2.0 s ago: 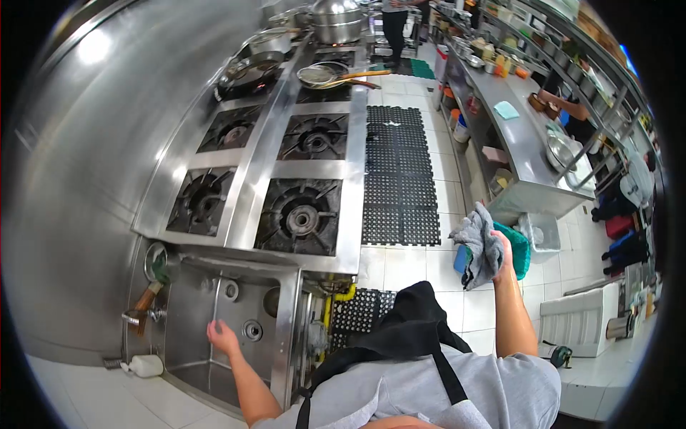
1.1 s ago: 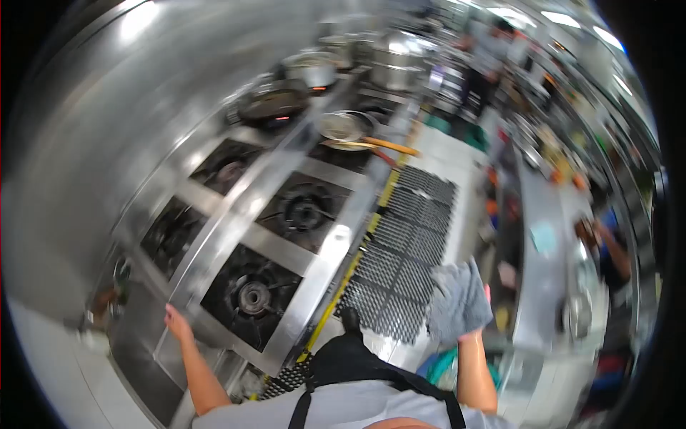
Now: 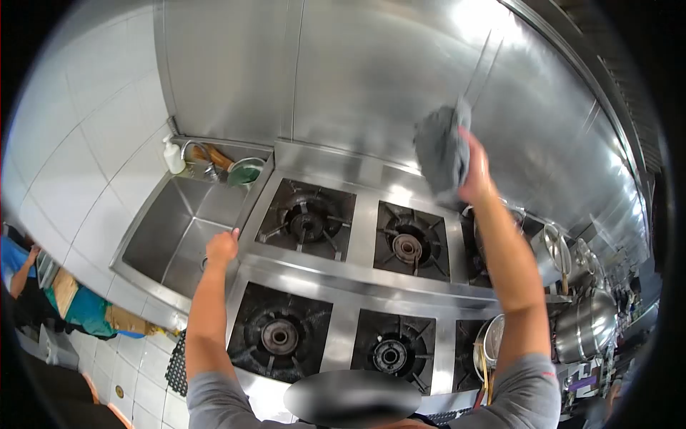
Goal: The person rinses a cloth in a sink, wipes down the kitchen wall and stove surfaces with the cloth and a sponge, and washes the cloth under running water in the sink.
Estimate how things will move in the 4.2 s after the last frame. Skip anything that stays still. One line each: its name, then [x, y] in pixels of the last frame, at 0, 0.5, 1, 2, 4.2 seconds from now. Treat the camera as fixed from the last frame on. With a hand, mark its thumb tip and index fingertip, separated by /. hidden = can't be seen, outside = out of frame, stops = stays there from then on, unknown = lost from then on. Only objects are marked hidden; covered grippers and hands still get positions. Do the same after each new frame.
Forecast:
grey cleaning cloth: [443, 150] [380, 25] [354, 10] hidden hidden
right hand: [462, 124]/[439, 130] [355, 27]/[359, 13] [349, 30]/[341, 17] outside [409, 54]/[408, 38]

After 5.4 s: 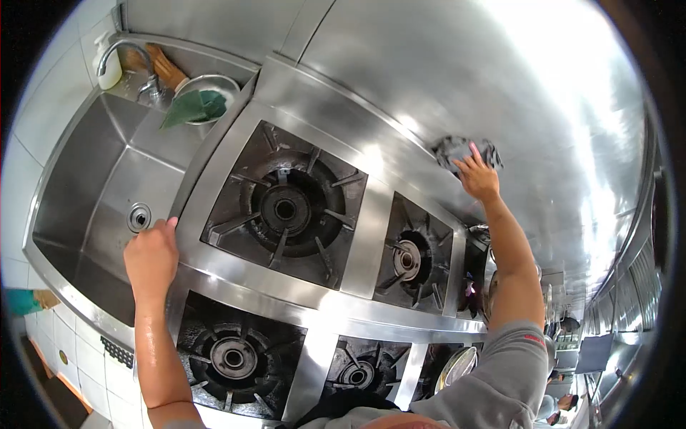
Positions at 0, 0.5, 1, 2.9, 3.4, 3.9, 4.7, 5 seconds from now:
grey cleaning cloth: [466, 154] [310, 45] [485, 276] [605, 87] [597, 139] [584, 176] [416, 153] [439, 225]
left hand: [172, 218]/[161, 236] [171, 217]/[161, 236] [175, 225]/[161, 232] [138, 307]/[132, 321] unknown
right hand: [458, 165]/[448, 152] [316, 67]/[293, 55] [506, 272]/[498, 259] [589, 83]/[603, 71] unknown

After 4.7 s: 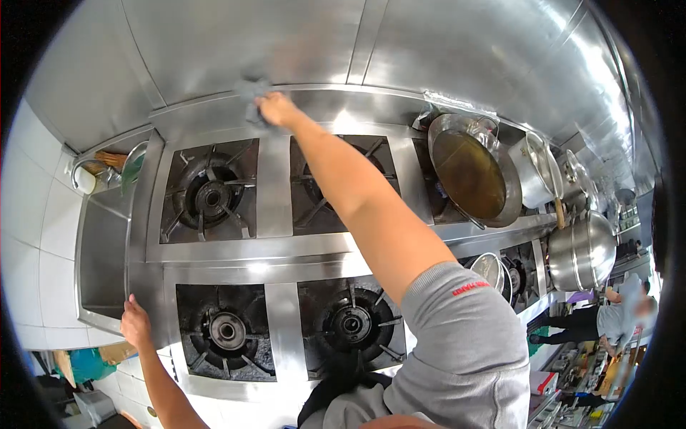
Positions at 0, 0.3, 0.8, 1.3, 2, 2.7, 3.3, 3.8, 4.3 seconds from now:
grey cleaning cloth: [255, 101] [286, 139] [264, 91] [219, 114] [199, 129] [301, 127] [410, 151] [357, 234] [349, 242]
left hand: [132, 294]/[132, 307] [132, 293]/[133, 306] [134, 294]/[135, 310] [133, 296]/[134, 311] [134, 295]/[135, 310] [135, 295]/[133, 308] [136, 293]/[134, 307] [136, 294]/[135, 305] [134, 313]/[135, 320]
right hand: [260, 100]/[263, 101] [309, 113]/[298, 117] [256, 104]/[259, 93] [226, 124]/[208, 114] [214, 139]/[202, 133] [316, 128]/[299, 125] [406, 162]/[408, 160] [350, 253]/[353, 235] [351, 260]/[342, 244]

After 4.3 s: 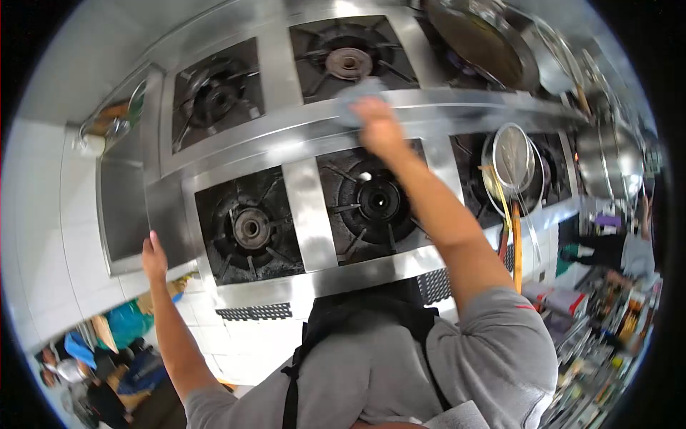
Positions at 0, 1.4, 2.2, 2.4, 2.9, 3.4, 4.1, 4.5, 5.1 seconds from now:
grey cleaning cloth: [360, 101] [269, 104] [184, 66] [182, 70] [263, 34] [263, 78] [252, 183] [230, 136] [160, 174]
right hand: [366, 121]/[353, 103] [260, 124]/[261, 97] [190, 63]/[196, 58] [190, 72]/[192, 69] [257, 34]/[263, 25] [258, 85]/[256, 74] [253, 154]/[248, 142] [241, 155]/[226, 141] [153, 148]/[160, 145]

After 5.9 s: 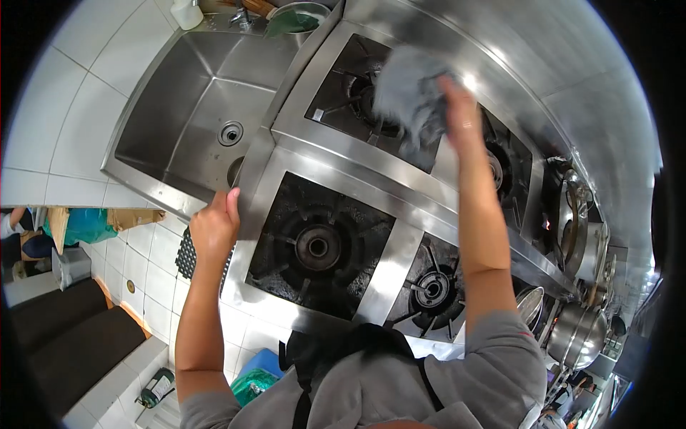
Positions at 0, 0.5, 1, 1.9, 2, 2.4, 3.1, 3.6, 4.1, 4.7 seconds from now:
grey cleaning cloth: [414, 94] [356, 23] [305, 107] [502, 299] [480, 325] [462, 351] stops
left hand: [235, 187]/[225, 205] [235, 190]/[226, 208] [236, 186]/[225, 202] [243, 187]/[231, 192] [244, 190]/[231, 193] [243, 193]/[231, 194] [395, 375]/[400, 365] [446, 397]/[445, 394] outside [505, 409]/[503, 407]
right hand: [436, 80]/[430, 77] [355, 32]/[360, 31] [289, 131]/[288, 116] [524, 308]/[524, 300] [505, 336]/[507, 325] [443, 359]/[457, 346] [432, 392]/[439, 378] outside outside outside

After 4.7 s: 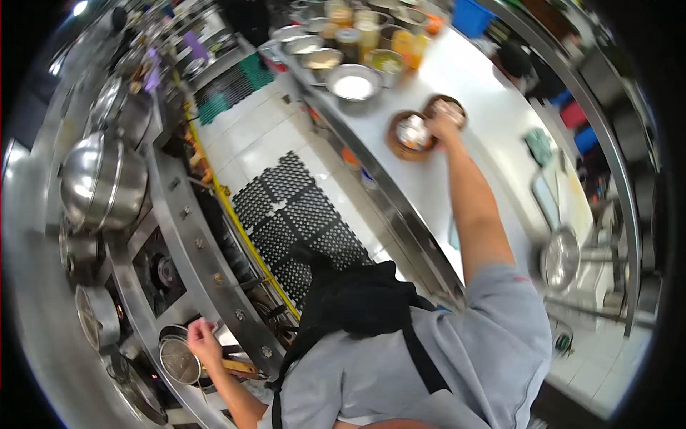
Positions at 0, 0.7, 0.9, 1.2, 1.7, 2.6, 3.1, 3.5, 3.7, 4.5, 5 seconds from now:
bamboo steamer basket of white dumplings: [412, 134] [423, 117] [328, 77] [207, 51] [92, 107] [87, 162] hidden hidden hidden hidden hidden
bamboo steamer basket of pink dumplings: [445, 113] [409, 52] [301, 32] [178, 52] [71, 126] hidden hidden hidden hidden hidden hidden
domed steel steamer lid: [84, 179] [84, 179] [89, 176] [88, 180] [64, 227] [71, 191] [93, 171] [88, 179] stops
left hand: [202, 316]/[206, 318] [57, 179]/[56, 186] [60, 161]/[55, 170] [57, 164]/[53, 178] [33, 233]/[29, 238] [30, 199]/[35, 207] [58, 150]/[53, 164] [300, 263]/[303, 267] [420, 294]/[426, 288] [411, 347]/[416, 343] [428, 366]/[430, 360]
right hand: [431, 118]/[437, 113] [423, 82]/[420, 67] [321, 45]/[313, 39] [199, 38]/[191, 42] [86, 107]/[80, 112] [72, 134]/[68, 137] [147, 106]/[147, 110] [183, 185]/[188, 188] [182, 214]/[189, 214] [232, 240]/[232, 235] [223, 413]/[222, 412]

